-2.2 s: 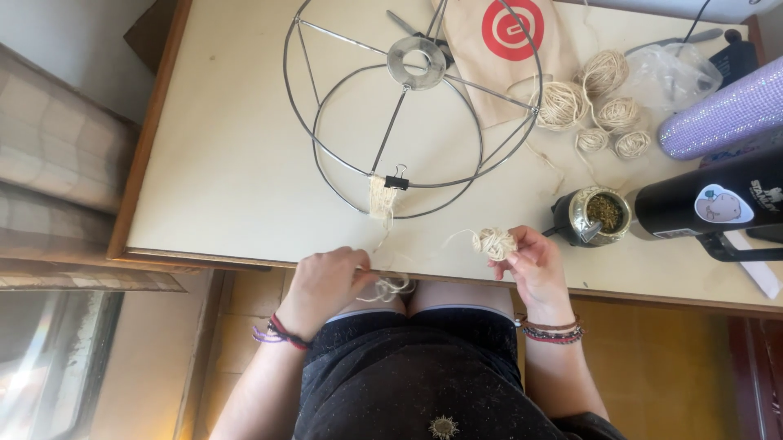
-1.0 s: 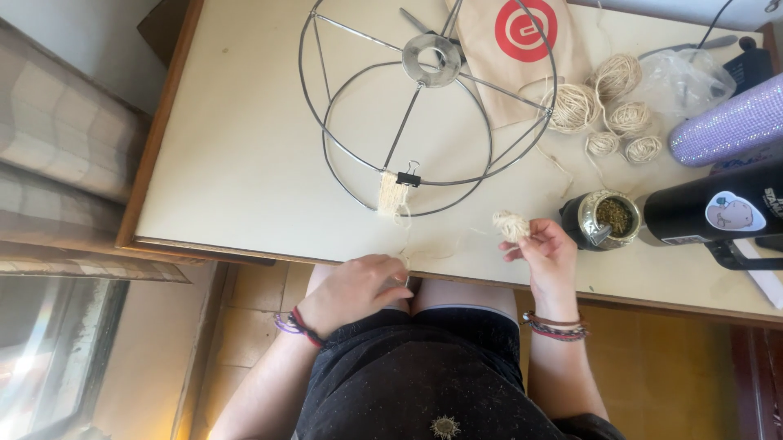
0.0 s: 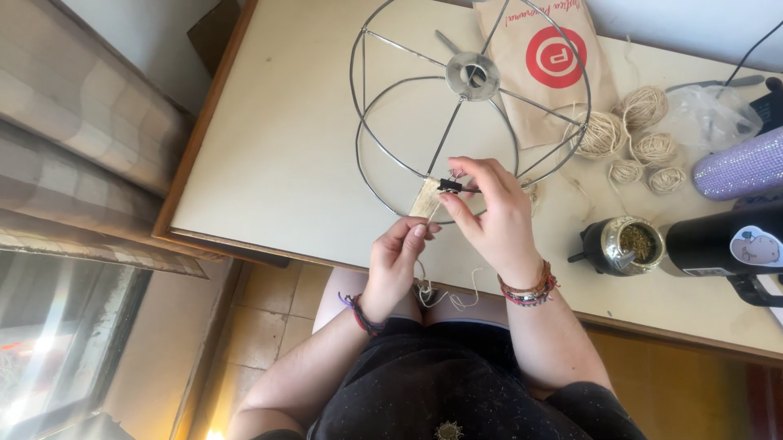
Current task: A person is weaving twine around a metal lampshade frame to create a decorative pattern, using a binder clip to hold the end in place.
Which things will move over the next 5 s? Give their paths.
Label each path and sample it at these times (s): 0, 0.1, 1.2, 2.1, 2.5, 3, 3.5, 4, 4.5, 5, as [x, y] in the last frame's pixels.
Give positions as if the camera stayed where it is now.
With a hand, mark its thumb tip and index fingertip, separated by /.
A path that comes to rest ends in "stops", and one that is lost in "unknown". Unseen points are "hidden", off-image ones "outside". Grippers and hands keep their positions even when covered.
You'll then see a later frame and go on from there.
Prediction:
metal wire lampshade frame: [455, 112] [455, 112] [455, 112] [462, 112] [465, 119] [463, 126] [467, 133] [467, 136] [463, 133] [458, 134]
black binder clip: [450, 186] [450, 185] [512, 222] stops
left hand: [424, 227]/[439, 228] [422, 224]/[436, 225] [416, 250]/[425, 255] [437, 239]/[436, 256] [429, 248]/[421, 262] [434, 236]/[438, 244] [407, 237]/[401, 208] [504, 178]/[489, 164] [492, 192]/[479, 191] [485, 179]/[483, 172]
right hand: [443, 189]/[453, 163] [444, 186]/[454, 162] [465, 230]/[465, 229] [454, 242]/[449, 237] [442, 255]/[445, 245] [442, 263]/[446, 254] [448, 267]/[440, 258] [442, 264]/[452, 269] [487, 189]/[478, 173] [505, 155]/[491, 145]

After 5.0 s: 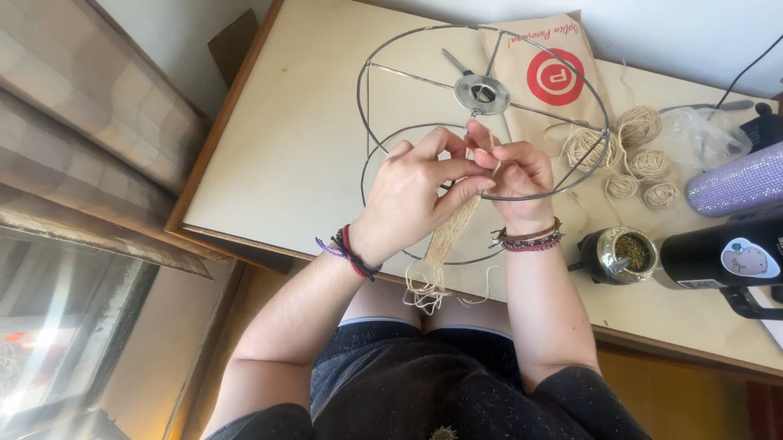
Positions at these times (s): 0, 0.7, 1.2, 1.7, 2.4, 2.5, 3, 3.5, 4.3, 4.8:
metal wire lampshade frame: [465, 142] [467, 141] [464, 142] [471, 134] [467, 132] [470, 130] [455, 115] [466, 120] [461, 114] [468, 119]
left hand: [489, 183]/[487, 176] [476, 186]/[475, 186] [476, 189]/[472, 190] [452, 317]/[446, 322] [440, 252]/[443, 259] [441, 254]/[444, 265] [438, 231]/[447, 248] [441, 236]/[446, 252] [437, 236]/[445, 246] [437, 242]/[436, 238]
right hand: [508, 164]/[495, 154] [518, 221]/[529, 200] [497, 201]/[497, 200] [523, 181]/[518, 179] [525, 184]/[517, 175] [534, 200]/[525, 193] [505, 271]/[495, 252] [558, 185]/[552, 197] [482, 275]/[490, 268] [454, 235]/[449, 226]

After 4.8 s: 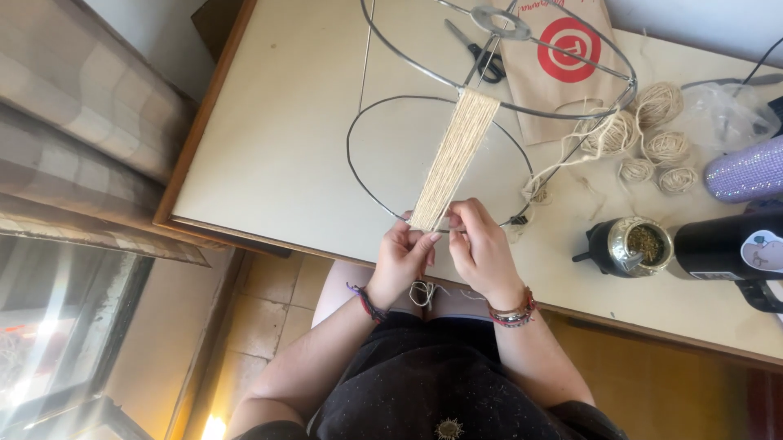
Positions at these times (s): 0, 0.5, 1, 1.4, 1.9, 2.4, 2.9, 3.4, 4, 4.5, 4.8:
metal wire lampshade frame: [471, 100] [467, 109] [473, 115] [471, 121] [466, 128] [469, 120] [471, 117] [465, 113] [468, 101] [461, 101] [470, 102]
left hand: [437, 233]/[436, 229] [432, 232]/[428, 236] [402, 253]/[395, 218] [499, 181]/[482, 174] [492, 174]/[486, 177] [497, 170]/[482, 181] [494, 262]/[484, 256] [422, 248]/[428, 251] [443, 228]/[452, 234] [437, 228]/[448, 229] [446, 231]/[453, 236]
right hand: [455, 228]/[449, 218] [439, 244]/[439, 240] [439, 249]/[433, 245] [436, 254]/[446, 248] [534, 147]/[528, 130] [489, 222]/[502, 181] [517, 182]/[525, 156] [510, 170]/[501, 161] [494, 285]/[480, 266] [513, 263]/[496, 242] [461, 214]/[454, 194]

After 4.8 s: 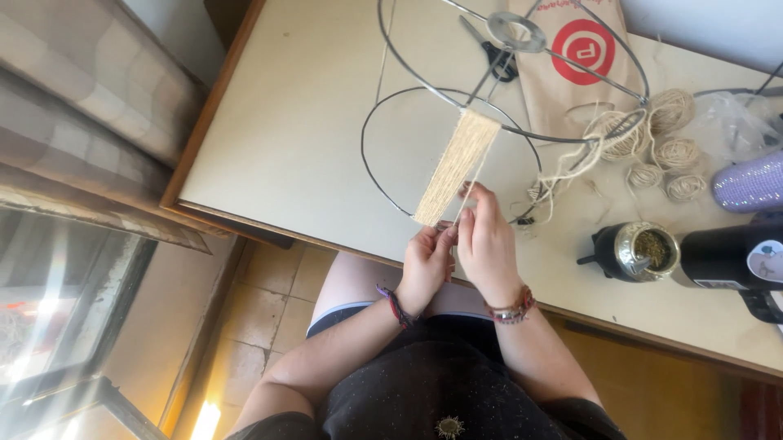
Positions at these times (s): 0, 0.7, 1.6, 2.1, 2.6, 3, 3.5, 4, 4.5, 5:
metal wire lampshade frame: [485, 98] [483, 100] [483, 105] [481, 113] [485, 121] stops
black binder clip: [525, 220] [525, 220] [525, 220] [525, 220] [525, 220] [525, 220] [525, 220] [542, 229] [575, 239] [557, 229]
left hand: [454, 227]/[460, 232] [437, 231]/[439, 240] [441, 208]/[440, 203] [426, 207]/[423, 209] [453, 256]/[450, 223] [463, 242]/[460, 227] [463, 233]/[457, 232] [470, 235]/[465, 233] stops
right hand: [471, 210]/[465, 189] [445, 236]/[446, 225] [450, 235]/[439, 230] [461, 229]/[447, 217] [475, 236]/[467, 216] [487, 251]/[476, 220] [559, 239]/[556, 230] [546, 230]/[548, 229] [577, 244]/[575, 249] [548, 249]/[565, 216]

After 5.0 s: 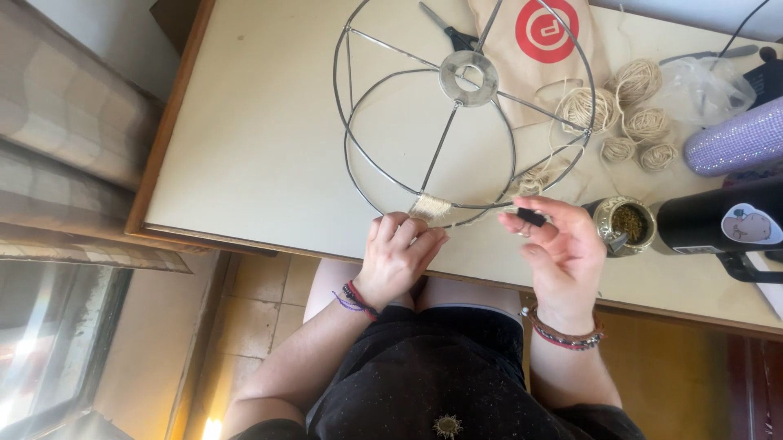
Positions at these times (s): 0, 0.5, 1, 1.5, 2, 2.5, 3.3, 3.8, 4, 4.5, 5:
metal wire lampshade frame: [450, 112] [450, 112] [450, 112] [450, 112] [447, 111] [434, 86] [444, 109] stops
black binder clip: [530, 218] [462, 201] [443, 203] [416, 193] stops
small ball of cream twine: [532, 181] [532, 181] [532, 181] [532, 181] [522, 211] [487, 178] [466, 177] [515, 168] [556, 229] [415, 273] [492, 274]
left hand: [441, 234]/[437, 234] [438, 236]/[436, 239] [437, 237]/[434, 239] [457, 259]/[461, 251] [464, 216]/[458, 220] [454, 218]/[451, 219] [458, 261]/[471, 244] [509, 178]/[502, 160] [565, 239]/[560, 204] [423, 272]/[407, 272] [494, 270]/[508, 270]
right hand: [521, 240]/[535, 204] [470, 202]/[472, 193] [455, 203]/[457, 196] [541, 205]/[544, 199] [520, 222]/[522, 210] [503, 221]/[501, 198] [460, 178]/[460, 162] [494, 175]/[507, 156] [521, 206]/[517, 191] [542, 260]/[521, 254] [516, 271]/[508, 284]

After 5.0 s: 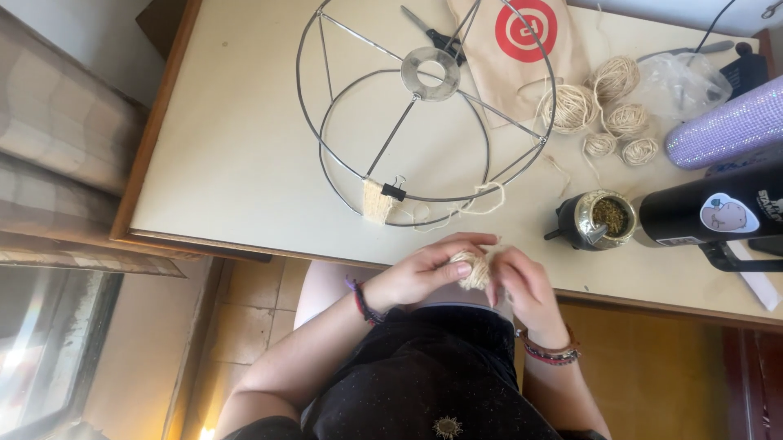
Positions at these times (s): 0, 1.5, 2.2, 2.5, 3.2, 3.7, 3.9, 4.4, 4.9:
metal wire lampshade frame: [418, 110] [428, 71] [417, 96] stops
small ball of cream twine: [471, 269] [444, 179] [426, 155] [426, 153] [485, 128] [457, 303] [435, 303] [413, 278] [400, 254]
left hand: [472, 264]/[487, 265] [414, 206]/[418, 206] [403, 220]/[406, 221] [409, 242]/[419, 243] [486, 143]/[490, 124] [459, 299]/[468, 286] [439, 291]/[441, 292] [415, 252]/[413, 275] [391, 229]/[407, 253]
right hand: [498, 267]/[491, 280] [430, 235]/[435, 192] [449, 176]/[448, 147] [425, 160]/[430, 140] [485, 159]/[495, 144] [505, 237]/[464, 250] [513, 240]/[505, 235] [546, 255]/[554, 255] [476, 242]/[489, 227]

